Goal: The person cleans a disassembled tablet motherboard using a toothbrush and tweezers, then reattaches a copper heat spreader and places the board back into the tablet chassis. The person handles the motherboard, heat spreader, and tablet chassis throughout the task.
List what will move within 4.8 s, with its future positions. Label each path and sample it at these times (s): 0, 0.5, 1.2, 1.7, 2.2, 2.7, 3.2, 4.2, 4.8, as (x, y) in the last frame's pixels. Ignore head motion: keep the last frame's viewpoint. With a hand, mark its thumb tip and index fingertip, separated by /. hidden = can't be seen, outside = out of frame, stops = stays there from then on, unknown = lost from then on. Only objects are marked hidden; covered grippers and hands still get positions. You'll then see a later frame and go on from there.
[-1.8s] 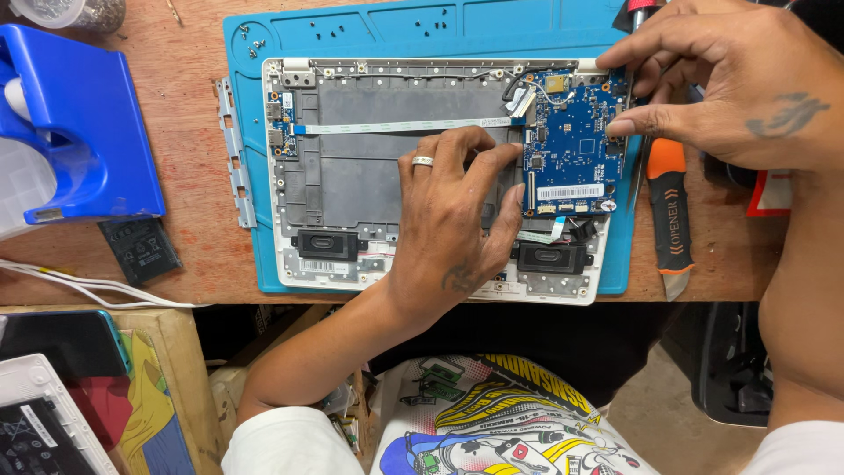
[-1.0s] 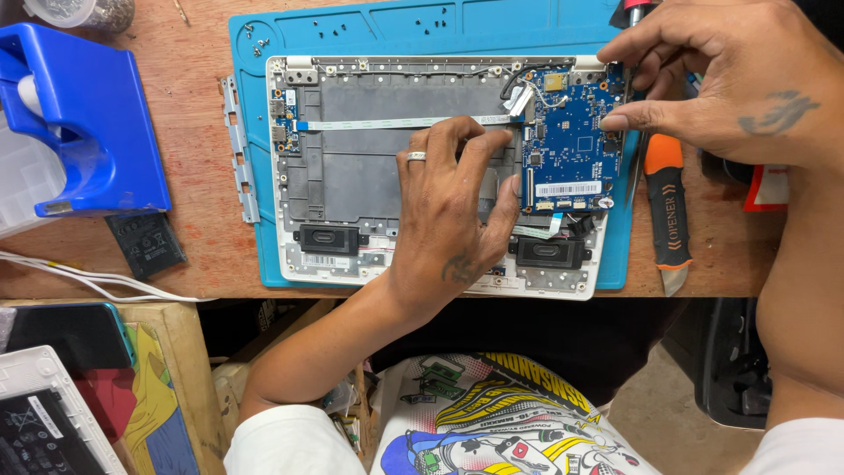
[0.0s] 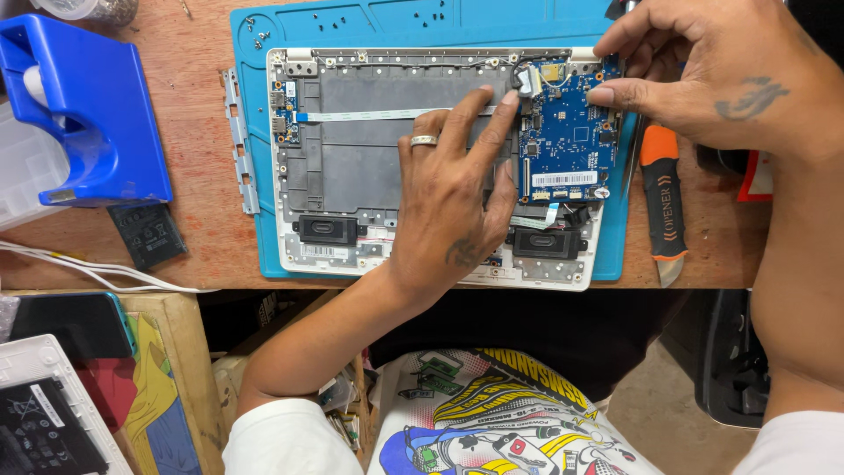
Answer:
left hand: (504, 172)/(509, 97) (507, 169)/(503, 124) (557, 222)/(558, 201) (546, 245)/(597, 209) (563, 241)/(574, 213) (550, 234)/(577, 210) (549, 231)/(580, 209) (549, 227)/(589, 199) (529, 218)/(525, 192)
right hand: (594, 96)/(609, 50) (597, 86)/(613, 46) (585, 82)/(620, 45) (592, 71)/(613, 42) (590, 71)/(607, 47) (607, 143)/(611, 49) (601, 144)/(610, 46) (622, 167)/(601, 48) (620, 167)/(609, 46)

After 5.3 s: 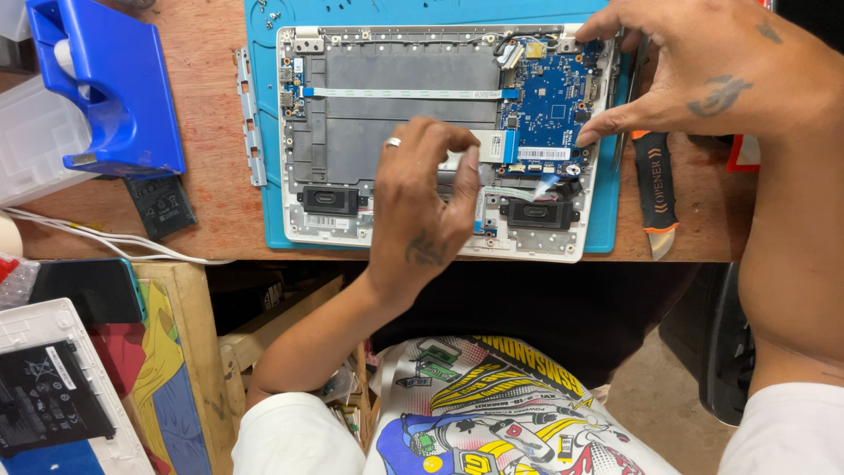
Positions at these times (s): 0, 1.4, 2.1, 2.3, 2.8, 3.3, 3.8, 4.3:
left hand: (473, 156)/(469, 150) (526, 180)/(512, 131) (524, 186)/(515, 134) (521, 181)/(515, 132) (518, 179)/(512, 132) (511, 172)/(513, 133) (512, 173)/(510, 120) (540, 83)/(524, 39)
right hand: (593, 142)/(596, 28) (592, 90)/(610, 30) (590, 104)/(611, 31) (593, 113)/(616, 35) (590, 122)/(611, 35) (592, 131)/(610, 35) (589, 123)/(613, 30) (593, 103)/(615, 26)

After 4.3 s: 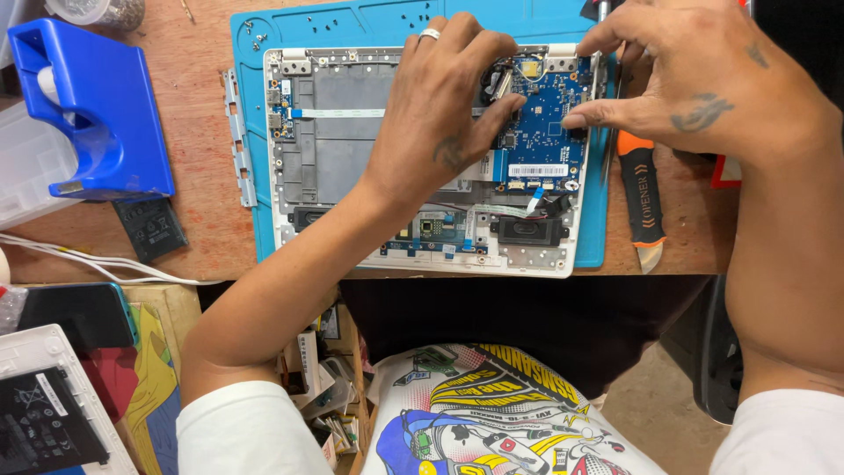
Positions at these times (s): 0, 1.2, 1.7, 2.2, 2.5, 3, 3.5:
left hand: (526, 101)/(509, 58) (503, 77)/(498, 70) (536, 84)/(524, 80) (524, 79)/(512, 74) (523, 81)/(513, 75) (518, 81)/(522, 64) (523, 87)/(520, 69)
right hand: (579, 119)/(599, 43) (554, 50)/(554, 28) (558, 44)/(555, 21) (576, 54)/(557, 19) (573, 50)/(562, 19) (572, 61)/(559, 26) (588, 41)/(587, 11)

